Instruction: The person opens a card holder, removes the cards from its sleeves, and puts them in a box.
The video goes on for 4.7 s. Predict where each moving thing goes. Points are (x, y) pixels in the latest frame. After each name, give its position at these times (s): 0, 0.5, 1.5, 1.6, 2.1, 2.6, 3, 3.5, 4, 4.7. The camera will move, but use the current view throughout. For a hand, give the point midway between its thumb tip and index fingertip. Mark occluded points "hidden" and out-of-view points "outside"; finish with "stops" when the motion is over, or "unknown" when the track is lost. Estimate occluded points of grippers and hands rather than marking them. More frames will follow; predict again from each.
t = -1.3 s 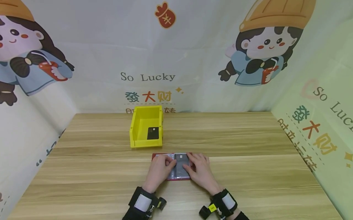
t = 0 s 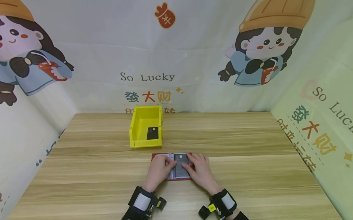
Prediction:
plain black chip card: (182, 166) (179, 166) (177, 165) (176, 165) (171, 164) (170, 163) (165, 160) (157, 150) (152, 145) (148, 132)
left hand: (171, 160) (169, 160) (169, 160) (168, 160) (164, 158) (163, 156) (158, 153) (151, 144) (146, 140) (143, 128)

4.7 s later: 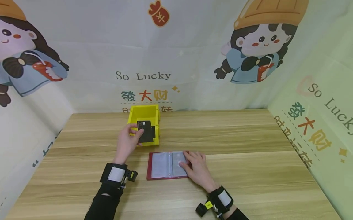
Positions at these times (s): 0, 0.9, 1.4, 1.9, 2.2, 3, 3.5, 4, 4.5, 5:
plain black chip card: (145, 131) (150, 128) (151, 129) (151, 131) stops
left hand: (139, 127) (145, 122) (147, 124) (147, 128) (147, 128) (149, 129) (157, 135) (163, 160) (164, 162) (163, 158)

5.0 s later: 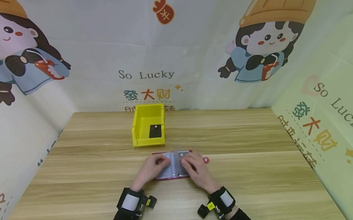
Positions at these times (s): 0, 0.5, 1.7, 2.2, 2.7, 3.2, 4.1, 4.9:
right hand: (177, 159) (171, 163) (182, 152) stops

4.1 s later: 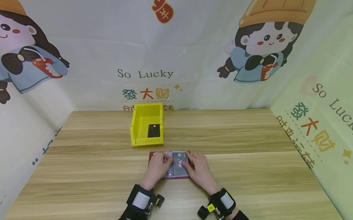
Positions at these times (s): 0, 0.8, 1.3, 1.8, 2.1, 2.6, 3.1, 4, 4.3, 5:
black VIP card: (180, 164) (180, 164) (177, 164) (176, 164) (173, 163) (172, 163) (170, 163) (162, 155) (159, 149) (152, 137)
left hand: (168, 157) (168, 157) (167, 156) (166, 156) (164, 155) (164, 154) (163, 156) (156, 149) (152, 144) (147, 134)

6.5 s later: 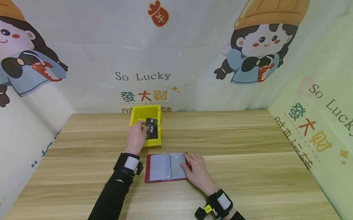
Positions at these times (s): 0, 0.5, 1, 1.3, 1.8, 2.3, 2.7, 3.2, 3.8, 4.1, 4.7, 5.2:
left hand: (146, 124) (147, 125) (148, 132) (148, 134) (156, 141) (164, 161) (165, 161) (165, 162) (165, 161) (165, 161) (157, 155) (153, 156)
right hand: (178, 155) (178, 155) (178, 155) (178, 155) (178, 155) (178, 154) (177, 154) (174, 153) (175, 154) (175, 159) (166, 162) (161, 165)

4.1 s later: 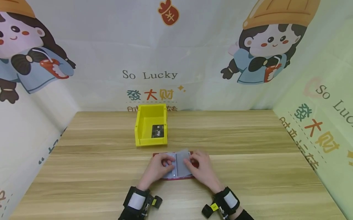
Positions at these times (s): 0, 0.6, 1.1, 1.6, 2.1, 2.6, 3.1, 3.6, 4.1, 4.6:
left hand: (170, 160) (163, 153) (159, 155) (158, 154) (170, 159) stops
right hand: (181, 158) (172, 160) (167, 164) (177, 158) (184, 156) stops

